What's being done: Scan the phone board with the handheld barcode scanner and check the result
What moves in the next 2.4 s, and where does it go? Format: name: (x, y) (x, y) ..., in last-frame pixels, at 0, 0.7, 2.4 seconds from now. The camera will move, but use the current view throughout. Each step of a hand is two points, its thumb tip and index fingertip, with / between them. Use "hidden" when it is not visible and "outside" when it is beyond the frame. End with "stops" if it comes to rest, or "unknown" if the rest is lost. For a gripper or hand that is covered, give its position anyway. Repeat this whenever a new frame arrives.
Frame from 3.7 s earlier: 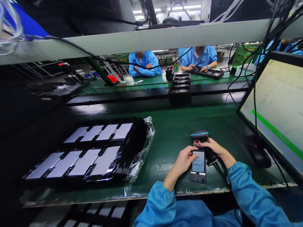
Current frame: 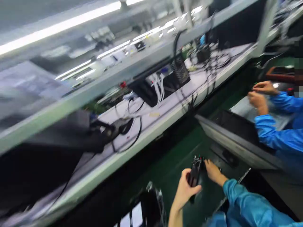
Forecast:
black phone with exposed circuit board: (195, 177) (195, 180) (197, 192)
left hand: (195, 190)/(190, 176) (195, 181)/(196, 178) (203, 196)/(200, 188)
right hand: (205, 170)/(205, 164) (201, 185)/(198, 177) (203, 183)/(202, 181)

